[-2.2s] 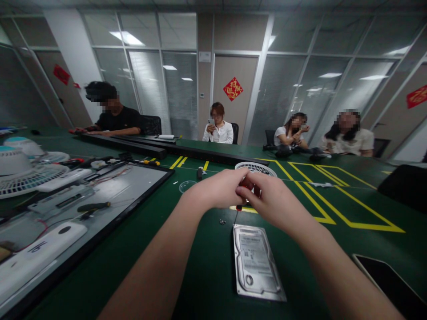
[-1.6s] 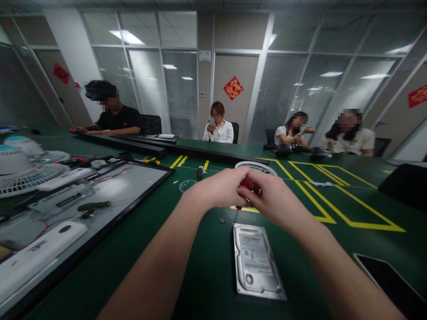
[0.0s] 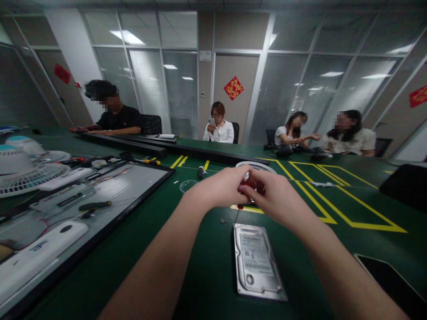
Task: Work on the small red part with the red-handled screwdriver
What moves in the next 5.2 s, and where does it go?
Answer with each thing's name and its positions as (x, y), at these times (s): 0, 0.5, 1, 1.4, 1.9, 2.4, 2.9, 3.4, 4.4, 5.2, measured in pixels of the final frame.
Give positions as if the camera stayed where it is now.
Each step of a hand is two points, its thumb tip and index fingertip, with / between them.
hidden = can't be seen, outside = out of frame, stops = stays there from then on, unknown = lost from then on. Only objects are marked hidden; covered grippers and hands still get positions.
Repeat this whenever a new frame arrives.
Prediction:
left hand: (249, 198)/(254, 183) (241, 194)/(258, 166) (244, 194)/(256, 180) (246, 201)/(258, 173) (243, 194)/(256, 176) (247, 197)/(254, 187) (241, 195)/(258, 178) (243, 194)/(255, 183) (243, 197)/(261, 178) (243, 199)/(261, 178)
right hand: (244, 188)/(247, 190) (250, 187)/(239, 188) (247, 184)/(239, 182) (246, 187)/(242, 191) (247, 186)/(240, 188) (241, 189)/(247, 190) (250, 189)/(240, 193) stops

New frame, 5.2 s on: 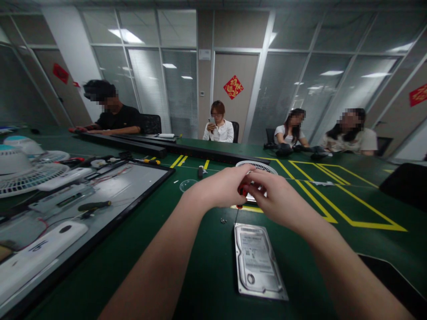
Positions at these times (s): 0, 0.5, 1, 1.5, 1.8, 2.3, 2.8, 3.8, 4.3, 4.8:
left hand: (243, 198)/(261, 177) (243, 195)/(256, 183) (248, 196)/(254, 183) (241, 194)/(258, 180) (247, 199)/(258, 184) (248, 202)/(241, 198) (250, 204)/(246, 200) (246, 204)/(246, 200) (247, 206)/(242, 199) (244, 205)/(242, 197)
right hand: (249, 187)/(240, 190) (241, 188)/(241, 188) (242, 188)/(242, 190) (247, 188)/(234, 188) (243, 187)/(238, 188) (247, 194)/(244, 183) (248, 197)/(251, 185) (249, 198)/(253, 177) (246, 198)/(250, 180) (245, 199)/(248, 182)

